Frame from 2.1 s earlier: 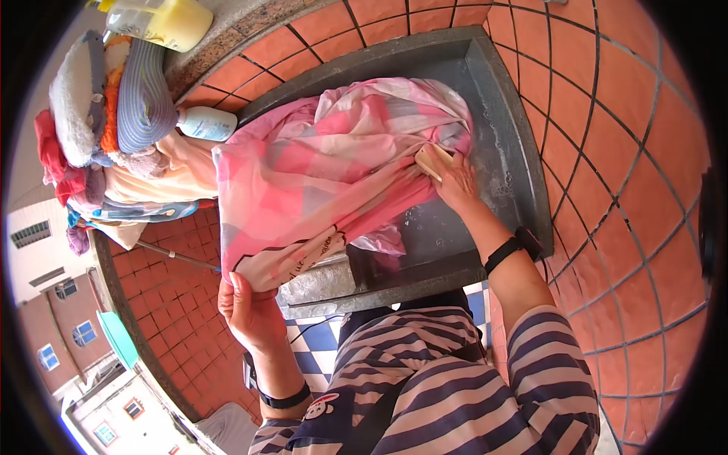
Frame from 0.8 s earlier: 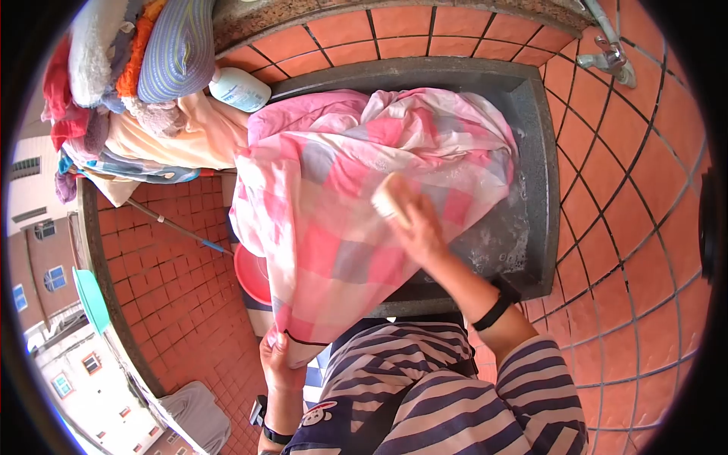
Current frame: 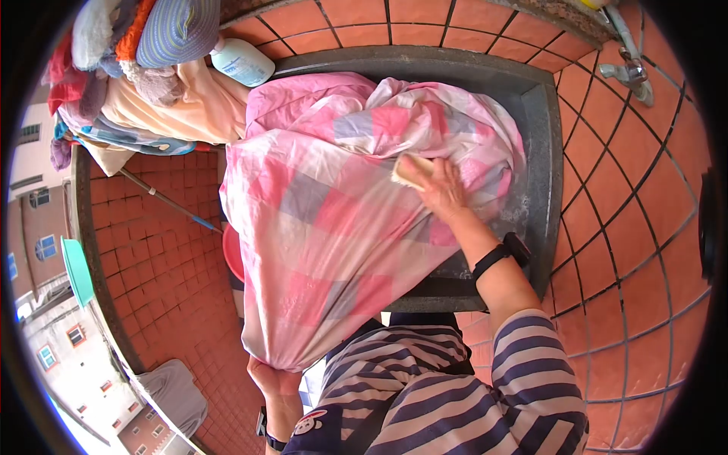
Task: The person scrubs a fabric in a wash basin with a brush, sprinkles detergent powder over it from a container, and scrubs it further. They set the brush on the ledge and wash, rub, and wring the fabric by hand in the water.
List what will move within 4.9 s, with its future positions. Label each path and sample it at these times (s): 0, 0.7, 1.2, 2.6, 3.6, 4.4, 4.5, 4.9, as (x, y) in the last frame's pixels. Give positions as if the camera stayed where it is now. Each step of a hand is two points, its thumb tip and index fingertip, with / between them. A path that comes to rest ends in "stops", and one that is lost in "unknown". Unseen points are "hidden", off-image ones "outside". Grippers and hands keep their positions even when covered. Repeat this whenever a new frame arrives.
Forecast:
pink checkered fabric: (347, 193) (355, 202) (336, 223) (354, 207) (354, 210) (328, 238) (333, 234) (337, 231)
cream scrub brush: (412, 172) (457, 168) (472, 184) (323, 250) (300, 305) (441, 183) (439, 183) (413, 193)
left hand: (247, 332)/(266, 310) (289, 363)/(286, 342) (281, 353)/(280, 337) (262, 353)/(265, 336) (270, 366)/(273, 346) (252, 389)/(243, 372) (258, 381)/(257, 372) (245, 376)/(239, 349)
right hand: (423, 188)/(408, 164) (445, 182)/(451, 149) (462, 189)/(468, 164) (347, 246)/(320, 236) (325, 291)/(306, 279) (433, 191)/(416, 169) (430, 188)/(430, 161) (422, 213)/(409, 190)

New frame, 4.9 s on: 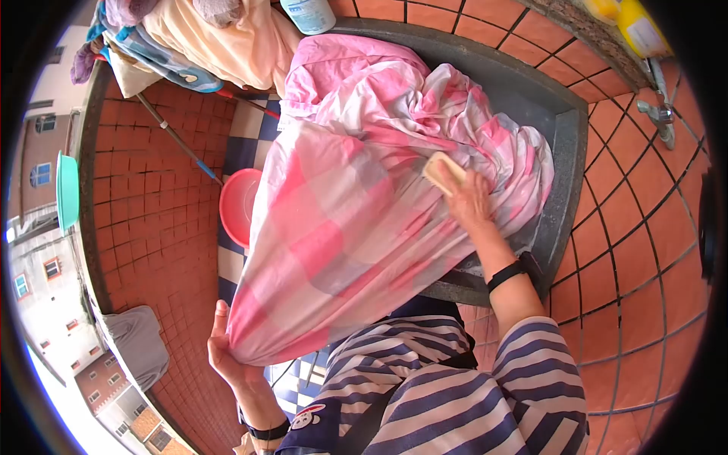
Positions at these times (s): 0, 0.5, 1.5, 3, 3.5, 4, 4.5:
pink checkered fabric: (370, 188) (380, 171) (371, 196) (398, 171) (392, 164) (376, 162) (387, 176)
cream scrub brush: (444, 174) (457, 180) (336, 247) (515, 189) (488, 188) (508, 205) (494, 199)
left hand: (232, 329)/(232, 296) (316, 234)/(292, 223) (181, 354)/(192, 339) (216, 263)/(219, 263) (366, 139)/(355, 143) (132, 243)/(148, 216) (139, 271)/(148, 250)
right hand: (447, 197)/(442, 169) (452, 187)/(466, 164) (362, 243)/(337, 233) (509, 198)/(521, 173) (482, 181)/(493, 171) (494, 211)/(506, 187) (485, 215)/(490, 186)

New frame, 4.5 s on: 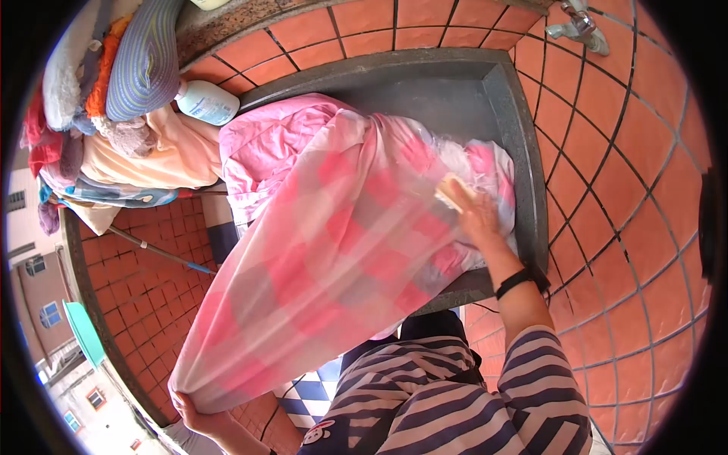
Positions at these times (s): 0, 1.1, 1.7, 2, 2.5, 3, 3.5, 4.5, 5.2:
pink checkered fabric: (341, 227) (364, 223) (366, 220) (353, 214) (362, 210) (354, 226) (359, 222) (326, 211) (324, 215)
cream scrub brush: (455, 195) (386, 213) (460, 194) (458, 194) (442, 171) (429, 178) (458, 196) (520, 215) (399, 165)
left hand: (174, 390)/(174, 371) (358, 364)/(349, 369) (270, 283)/(229, 262) (391, 206)/(375, 195) (370, 349)/(361, 349) (247, 413)/(258, 399) (200, 382)/(204, 367) (265, 249)/(259, 242) (226, 199)/(218, 184)
right hand: (454, 213)/(445, 186) (396, 240)/(397, 201) (456, 206)/(464, 176) (455, 207)/(465, 175) (433, 179)/(435, 161) (427, 197)/(425, 170) (462, 205)/(464, 175) (510, 223)/(510, 202) (407, 181)/(410, 155)

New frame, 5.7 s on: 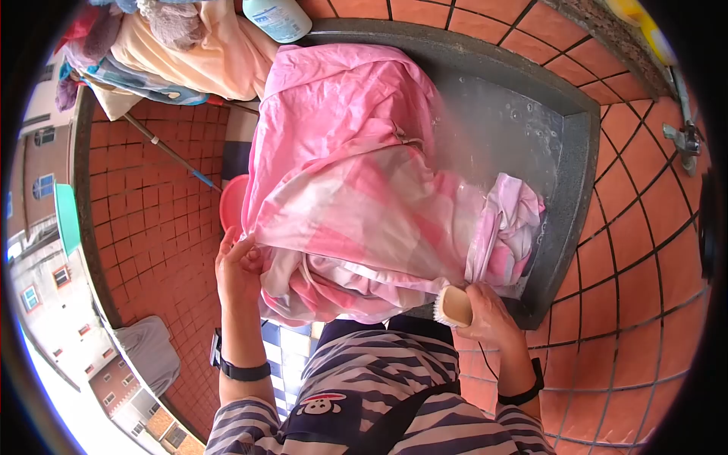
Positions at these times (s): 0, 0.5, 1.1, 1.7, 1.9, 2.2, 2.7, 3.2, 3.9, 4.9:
pink checkered fabric: (358, 199) (351, 191) (356, 219) (367, 234) (369, 225) (356, 235) (359, 240) (376, 224) (405, 235) (560, 362)
cream scrub brush: (454, 306) (350, 194) (454, 235) (479, 243) (315, 271) (475, 234) (474, 240) (497, 250) (514, 243) (695, 301)
left hand: (244, 229)/(234, 216) (234, 242)/(251, 220) (249, 266)/(271, 247) (241, 279)/(262, 257) (241, 278)/(263, 257) (211, 290)/(231, 266) (174, 267)/(194, 244) (213, 210)/(211, 195) (431, 296)/(426, 286) unknown
right hand: (462, 321)/(470, 292) (368, 224)/(372, 181) (444, 251)/(452, 224) (467, 249)/(479, 226) (335, 286)/(346, 261) (465, 239)/(477, 214) (464, 243)/(472, 219) (497, 253)/(500, 241) (521, 234)/(511, 226) unknown

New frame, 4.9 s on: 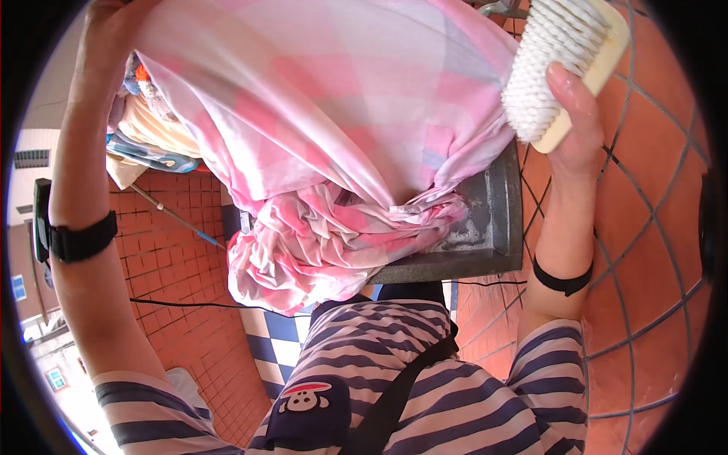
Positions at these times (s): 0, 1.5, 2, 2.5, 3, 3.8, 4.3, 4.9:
pink checkered fabric: (336, 142) (319, 201) (322, 199) (316, 204) (313, 200) (309, 222) (306, 233) (305, 237)
cream scrub brush: (562, 66) (432, 198) (305, 239) (322, 221) (335, 211) (418, 213) (399, 219) (426, 216)
left hand: outside (274, 278)/(276, 275) (294, 276)/(294, 267) (254, 268)/(255, 251) (237, 265)/(240, 247) (238, 287)/(246, 273) (214, 309)/(212, 288) (186, 313)/(186, 292)
right hand: (555, 69)/(525, 37) (431, 211)/(447, 197) (321, 256)/(320, 222) (351, 225)/(352, 197) (346, 235)/(339, 206) (412, 223)/(399, 203) (402, 232)/(385, 213) (421, 224)/(411, 206)

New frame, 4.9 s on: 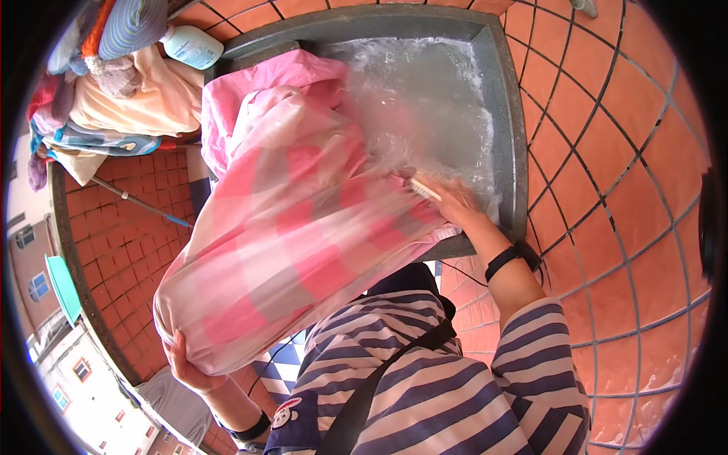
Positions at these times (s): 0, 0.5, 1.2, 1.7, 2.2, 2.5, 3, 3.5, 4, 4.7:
pink checkered fabric: (296, 222) (275, 214) (267, 195) (273, 206) (251, 230) (272, 184) (273, 193) (289, 171) (299, 162) (308, 171)
cream scrub brush: (425, 188) (396, 197) (435, 175) (430, 168) (385, 2) (212, 286) (390, 130) (321, 158) (336, 162) (423, 142)
left hand: (171, 336)/(165, 310) (145, 323)/(141, 295) (290, 242)/(305, 261) (273, 313)/(272, 303) (188, 322)/(194, 302) (249, 286)/(235, 277) (232, 275)/(232, 271) (247, 238)/(236, 223) stops
right hand: (420, 197)/(409, 177) (403, 211)/(388, 188) (426, 172)/(431, 167) (421, 166)/(416, 156) outside (229, 296)/(201, 257) (373, 145)/(373, 111) (336, 178)/(315, 154) (353, 174)/(333, 148) (422, 149)/(430, 127)

